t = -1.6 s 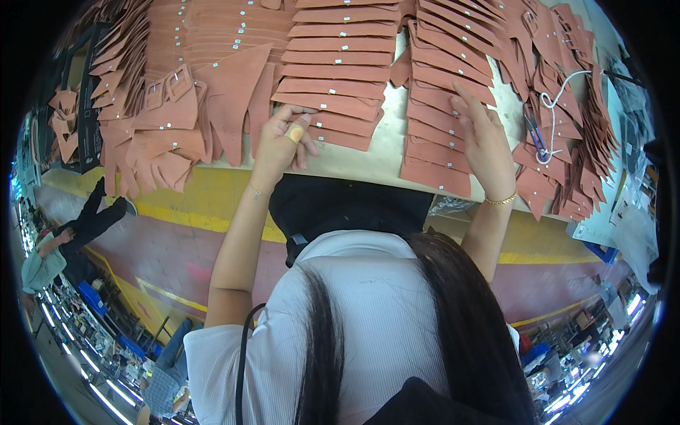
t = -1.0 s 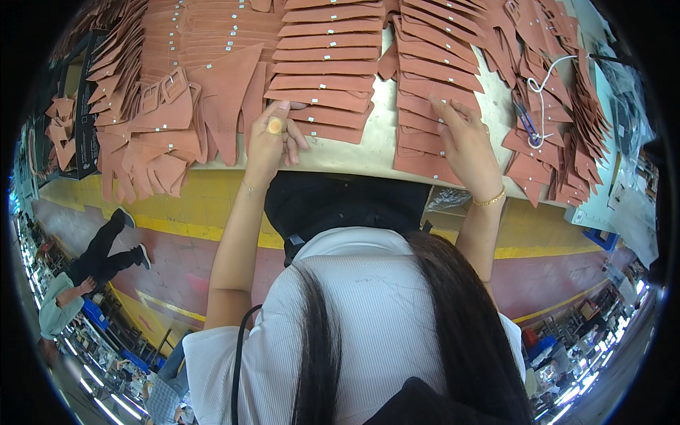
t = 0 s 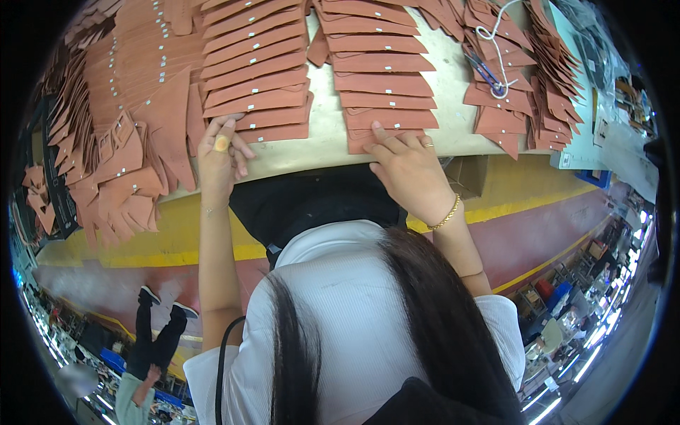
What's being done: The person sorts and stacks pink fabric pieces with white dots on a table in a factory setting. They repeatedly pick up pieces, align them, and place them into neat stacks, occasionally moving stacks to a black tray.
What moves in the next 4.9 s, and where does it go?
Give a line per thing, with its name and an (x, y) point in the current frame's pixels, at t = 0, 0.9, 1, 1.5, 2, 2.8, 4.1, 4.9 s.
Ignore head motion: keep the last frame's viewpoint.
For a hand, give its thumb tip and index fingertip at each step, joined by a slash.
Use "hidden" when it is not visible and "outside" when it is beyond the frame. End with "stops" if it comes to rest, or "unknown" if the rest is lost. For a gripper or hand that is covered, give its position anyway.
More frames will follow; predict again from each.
left hand: (228, 119)/(243, 116) (228, 122)/(238, 118) (228, 122)/(239, 119) (230, 122)/(242, 120) (233, 121)/(244, 118) (230, 123)/(238, 121) (241, 121)/(246, 116) (253, 127)/(256, 120)
right hand: (378, 167)/(372, 147) (362, 205)/(369, 188) (361, 201)/(369, 185) (359, 141)/(364, 80) (357, 121)/(362, 74) (347, 34)/(363, 6) (354, 161)/(366, 119) (359, 177)/(377, 165)

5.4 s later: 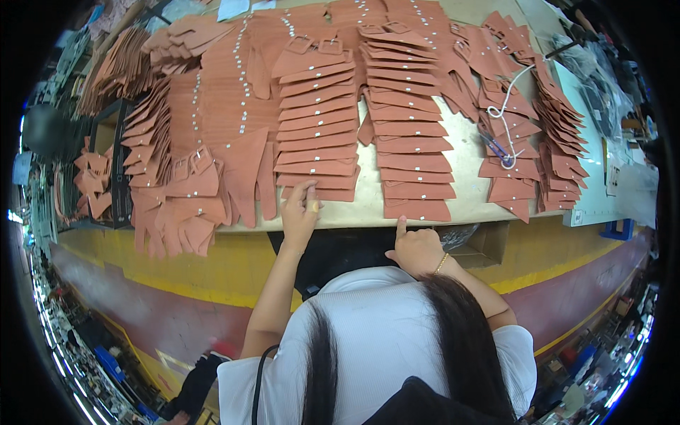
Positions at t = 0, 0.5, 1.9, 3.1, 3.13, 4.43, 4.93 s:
left hand: (314, 189)/(316, 183) (314, 191)/(315, 183) (323, 198)/(316, 176) (310, 190)/(311, 197) (308, 190)/(310, 196) (304, 211)/(318, 210) (285, 219)/(284, 211)
right hand: (389, 258)/(405, 220) (390, 264)/(405, 221) (394, 270)/(407, 222) (396, 266)/(409, 220) (396, 267)/(410, 220) (401, 263)/(403, 228) (390, 260)/(392, 231)

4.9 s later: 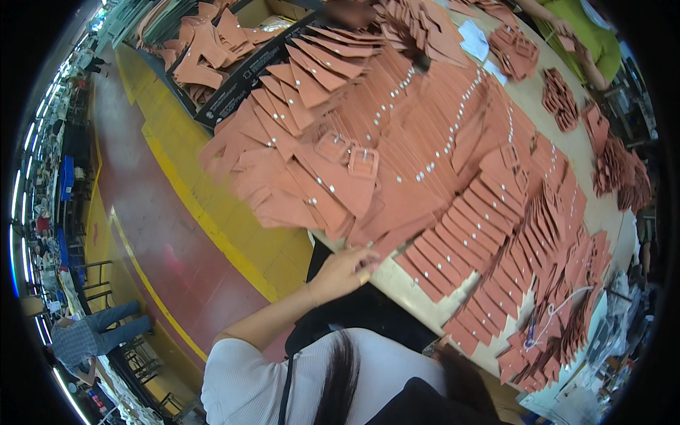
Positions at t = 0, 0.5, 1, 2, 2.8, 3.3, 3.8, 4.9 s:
left hand: (373, 267)/(373, 256) (344, 325)/(349, 304) (213, 289)/(232, 285) (170, 255)/(172, 253) (166, 150)/(171, 154) outside/(197, 3) outside outside
right hand: (409, 349)/(425, 328) (409, 353)/(422, 333) (239, 265)/(246, 237) (207, 125)/(204, 95) (204, 125)/(203, 98) (195, 95)/(212, 73) (192, 103)/(204, 81) (191, 99)/(202, 77)

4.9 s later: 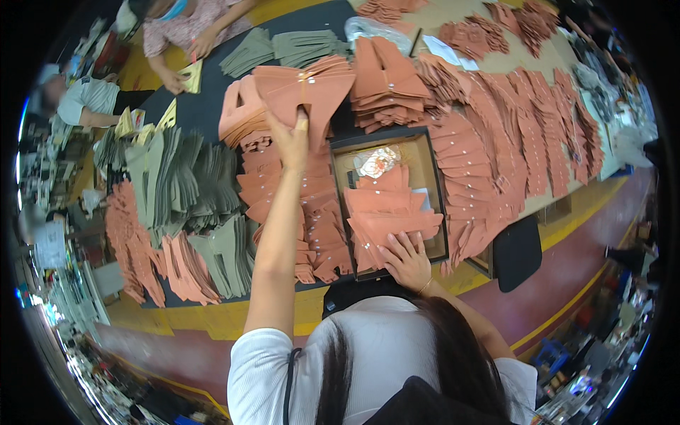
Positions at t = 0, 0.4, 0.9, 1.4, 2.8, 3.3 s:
banded bundle of pink fabric pieces: (304, 93) (285, 134) (312, 210) (365, 228) (403, 247) (420, 250)
left hand: (303, 111)/(265, 101) (270, 148)/(254, 122) (263, 209)/(304, 179) (351, 209)/(374, 206) (380, 222)/(401, 223) (387, 217)/(410, 217)
right hand: (386, 265)/(381, 247) (380, 263)/(378, 244) (378, 268)/(375, 250) (384, 272)/(376, 262) stops

